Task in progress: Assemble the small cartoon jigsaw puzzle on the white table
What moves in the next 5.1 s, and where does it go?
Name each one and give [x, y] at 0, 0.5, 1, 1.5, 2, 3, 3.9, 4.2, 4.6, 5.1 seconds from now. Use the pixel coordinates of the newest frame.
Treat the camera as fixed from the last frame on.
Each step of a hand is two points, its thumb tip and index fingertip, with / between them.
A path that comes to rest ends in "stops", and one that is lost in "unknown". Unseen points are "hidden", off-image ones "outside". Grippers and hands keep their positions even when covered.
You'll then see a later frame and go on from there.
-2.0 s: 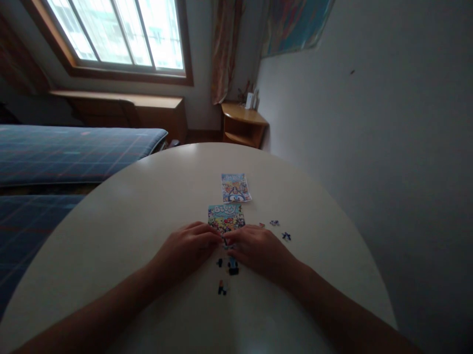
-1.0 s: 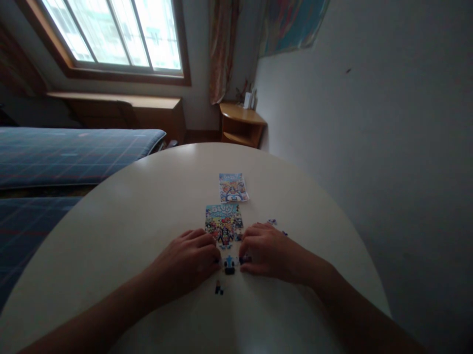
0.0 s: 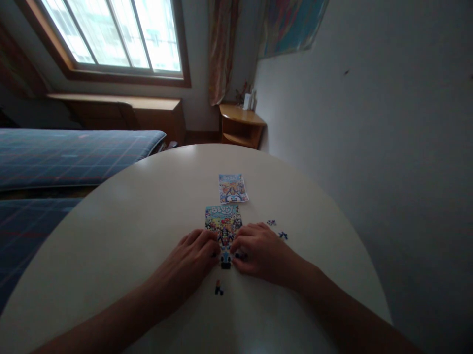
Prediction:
left hand: [217, 255]/[221, 256] [217, 253]/[220, 255] [217, 252]/[218, 255] [216, 256]/[223, 258] [221, 261]/[228, 259] [220, 262]/[226, 260] [192, 239]/[199, 235] [190, 235]/[196, 235] [192, 234]/[193, 237] [191, 238]/[196, 237]
right hand: [235, 260]/[232, 256] [234, 260]/[233, 254] [233, 255]/[232, 250] [233, 255]/[228, 255] [236, 254]/[234, 253] [236, 255]/[233, 256] [234, 267]/[224, 244] [249, 238]/[242, 225] [250, 235]/[243, 225] [245, 242]/[238, 229]

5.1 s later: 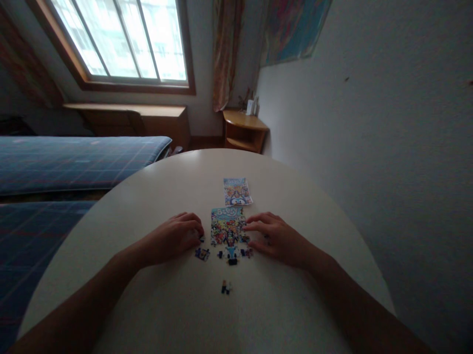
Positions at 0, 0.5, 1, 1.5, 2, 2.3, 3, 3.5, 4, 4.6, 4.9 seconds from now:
dark blue puzzle piece: [201, 239] [202, 240] [213, 233] [222, 240] [223, 238] [223, 238] [220, 241] [221, 245] [224, 247] stops
left hand: [198, 239]/[203, 238] [200, 239]/[204, 238] [212, 232]/[214, 235] [223, 238]/[220, 240] [220, 237]/[222, 238] [219, 240]/[223, 240] [215, 252]/[219, 231] [216, 255]/[219, 230] [217, 254]/[220, 230] [207, 251]/[209, 232] [201, 256]/[204, 252]
right hand: [250, 243]/[243, 230] [242, 261]/[230, 244] [238, 250]/[230, 235] [226, 249]/[221, 241] [228, 245]/[227, 240] [229, 242]/[223, 237] [224, 241]/[219, 243] [224, 243]/[217, 244] [232, 256]/[225, 251] [242, 246]/[237, 234] [263, 225]/[260, 223]

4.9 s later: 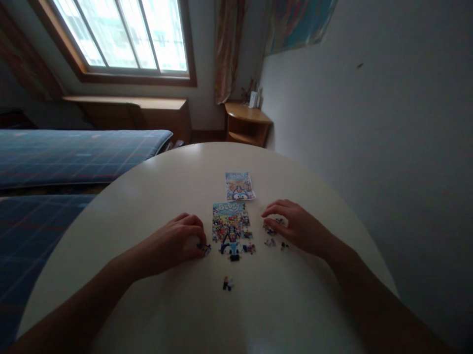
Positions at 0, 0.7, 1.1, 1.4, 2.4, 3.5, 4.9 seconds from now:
multicolored joined puzzle pieces: [205, 249] [204, 246] [198, 240] [195, 237] hidden hidden hidden
left hand: [202, 252]/[205, 248] [205, 248]/[206, 248] [199, 239]/[199, 238] [209, 237]/[216, 219] [223, 259]/[232, 224] [225, 269]/[241, 255] [221, 263]/[239, 252]
right hand: [266, 221]/[263, 219] [270, 219]/[269, 218] [272, 225]/[272, 226] [261, 251]/[263, 251] [286, 254]/[286, 248] [276, 236]/[270, 239] [276, 246]/[272, 244]

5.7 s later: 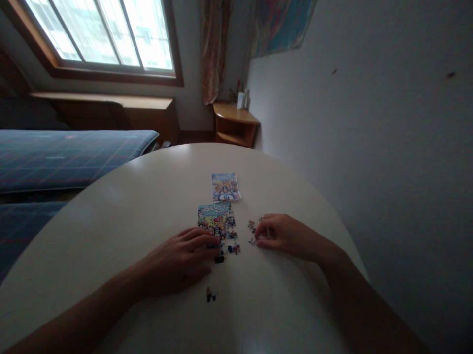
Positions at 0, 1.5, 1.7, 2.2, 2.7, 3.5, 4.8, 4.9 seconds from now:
navy and white puzzle piece: hidden hidden hidden hidden hidden [263, 228] [275, 232] [275, 232]
pale lilac puzzle piece: [253, 241] [249, 248] [249, 251] [247, 249] stops
right hand: [259, 244]/[257, 242] [256, 254]/[247, 249] [255, 253]/[249, 254] [253, 253]/[248, 248] [267, 227]/[264, 227] [262, 231]/[258, 232] [269, 219]/[265, 220] [270, 218]/[266, 219]

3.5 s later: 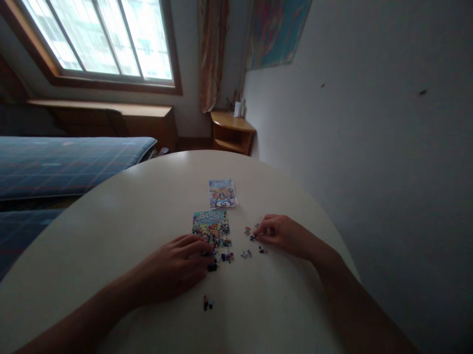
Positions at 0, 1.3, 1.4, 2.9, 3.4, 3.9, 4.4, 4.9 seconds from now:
navy and white puzzle piece: [259, 234] [271, 238] [271, 238] [236, 239] [217, 245] stops
right hand: [258, 237]/[254, 238] [265, 225]/[261, 226] [265, 224]/[261, 226] [239, 239]/[236, 239] [221, 248]/[216, 246] [220, 243]/[214, 241] [223, 248]/[212, 237] [224, 242]/[212, 238]

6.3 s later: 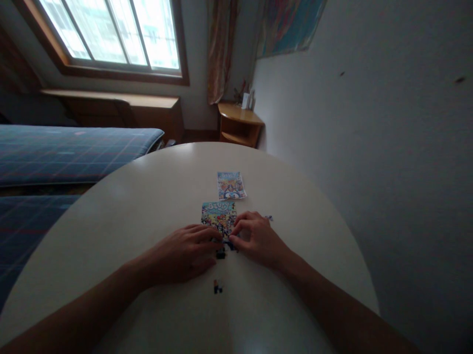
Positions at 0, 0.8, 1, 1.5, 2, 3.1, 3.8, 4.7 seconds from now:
pale lilac puzzle piece: [255, 244] [255, 244] [255, 244] [255, 244] [254, 246] [235, 241] stops
left hand: [211, 259]/[225, 250] [213, 259]/[228, 251] [217, 264]/[232, 248] [220, 271]/[236, 248] [222, 275]/[237, 251] [220, 277]/[237, 251] [220, 278]/[238, 249] [228, 284]/[236, 252]
right hand: [231, 238]/[231, 237] [235, 255]/[230, 243] [258, 251]/[255, 242] [260, 251]/[258, 243] [258, 249]/[258, 247] [238, 242]/[242, 243] [238, 244]/[242, 240] [245, 252]/[237, 246]

